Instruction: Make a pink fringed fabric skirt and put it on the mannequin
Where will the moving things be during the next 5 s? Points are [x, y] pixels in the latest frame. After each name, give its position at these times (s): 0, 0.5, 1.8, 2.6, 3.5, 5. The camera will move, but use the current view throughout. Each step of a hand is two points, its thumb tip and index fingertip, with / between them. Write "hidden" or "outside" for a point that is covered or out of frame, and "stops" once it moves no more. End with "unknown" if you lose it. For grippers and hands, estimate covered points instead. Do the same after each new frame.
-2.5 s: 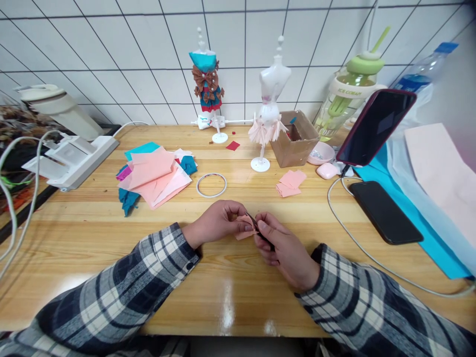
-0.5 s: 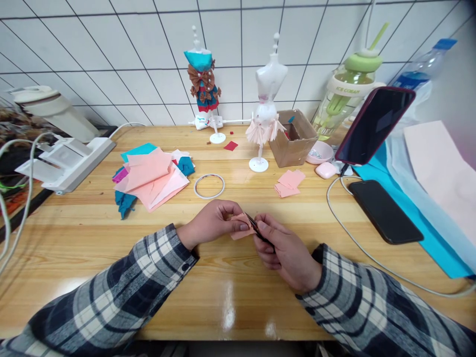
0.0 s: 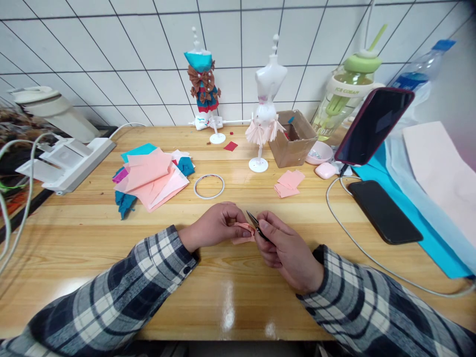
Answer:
black thread snips: [259, 228] [262, 219] [258, 189] [268, 201] [299, 190] [299, 190]
small folded pink fabric piece: [244, 233] [244, 229] [233, 174] stops
bunch of pink fabric rectangles: [289, 182] [289, 182] [254, 189] [251, 201] [253, 192] [248, 199]
left hand: [251, 233]/[245, 231] [254, 230]/[248, 228] [208, 190]/[209, 188] [227, 191]/[228, 188] [247, 202]/[238, 199] [245, 199]/[242, 200]
right hand: [258, 221]/[262, 229] [251, 225]/[254, 224] [259, 196]/[255, 181] [259, 205]/[257, 198] [258, 205]/[258, 208] [252, 208]/[251, 193]

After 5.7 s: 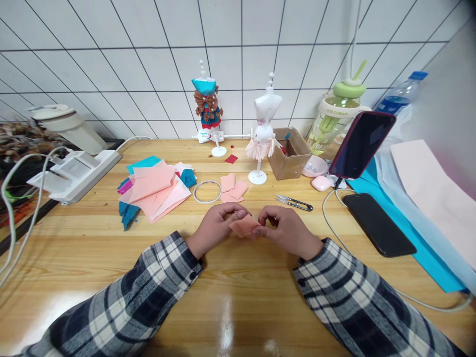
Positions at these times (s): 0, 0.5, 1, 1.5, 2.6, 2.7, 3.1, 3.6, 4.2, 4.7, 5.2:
bunch of pink fabric rectangles: [245, 226] [251, 225] [251, 217] [253, 223] [250, 221] [250, 222] [251, 220] stops
left hand: [247, 212]/[249, 217] [245, 211]/[245, 214] [252, 219]/[248, 223] [253, 220]/[252, 226] [243, 214]/[247, 211] [240, 215]/[247, 213] [249, 212]/[249, 220] [251, 213]/[247, 218] [248, 217]/[247, 216] [243, 216]/[251, 214] [247, 211]/[251, 209]
right hand: [251, 231]/[261, 229] [257, 215]/[256, 219] [256, 218]/[259, 214] [258, 214]/[263, 196] [259, 217]/[256, 214] [260, 217]/[257, 216] [262, 219]/[255, 217] [256, 217]/[262, 216] [255, 219]/[256, 215] [267, 203]/[250, 212] [256, 217]/[256, 212]

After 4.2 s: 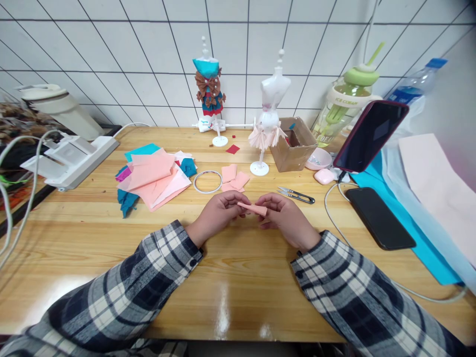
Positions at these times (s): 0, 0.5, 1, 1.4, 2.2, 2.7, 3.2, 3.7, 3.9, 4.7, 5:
black thread snips: [297, 194] [297, 194] [297, 194] [297, 194] [297, 194] [297, 194] [297, 194] [288, 183] [272, 190] [258, 204] [258, 204]
bunch of pink fabric rectangles: [253, 208] [254, 208] [253, 208] [251, 208] [252, 203] [259, 217] [260, 217] [247, 176] [246, 177] [250, 182] [250, 182]
left hand: [249, 208]/[248, 206] [244, 206]/[252, 205] [248, 201]/[252, 200] [251, 208]/[249, 211] [258, 208]/[255, 206] [259, 218]/[257, 220] [262, 221]/[260, 224] [248, 182]/[247, 185] [249, 179]/[247, 181] [254, 186]/[254, 196] [254, 187]/[252, 194]
right hand: [256, 210]/[257, 206] [269, 194]/[251, 203] [257, 207]/[257, 203] [258, 208]/[257, 210] [257, 205]/[256, 204] [258, 206]/[258, 207] [260, 203]/[258, 204] [288, 190]/[289, 192] [267, 197]/[273, 199] [254, 209]/[252, 208] [254, 209]/[252, 208]

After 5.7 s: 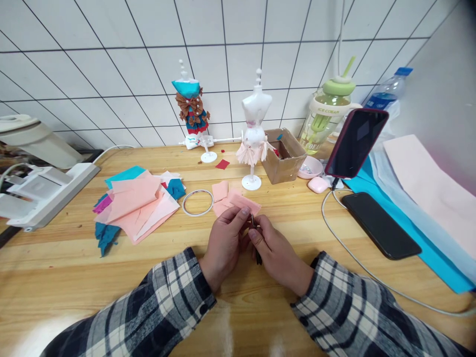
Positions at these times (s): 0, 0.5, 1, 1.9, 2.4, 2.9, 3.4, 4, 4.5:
black thread snips: [254, 227] [255, 227] [260, 224] [261, 226] [262, 228] [262, 229] [263, 230] [264, 230] [259, 224]
bunch of pink fabric rectangles: [245, 203] [246, 204] [246, 204] [249, 207] [250, 208] [251, 209] [252, 209] [253, 209] [249, 205]
right hand: [251, 231]/[247, 227] [250, 230]/[246, 229] [267, 217]/[262, 234] [263, 219]/[262, 237] [263, 218]/[262, 236] [262, 218]/[263, 237] [260, 220]/[266, 238] [260, 222]/[266, 239] [256, 225]/[256, 235]

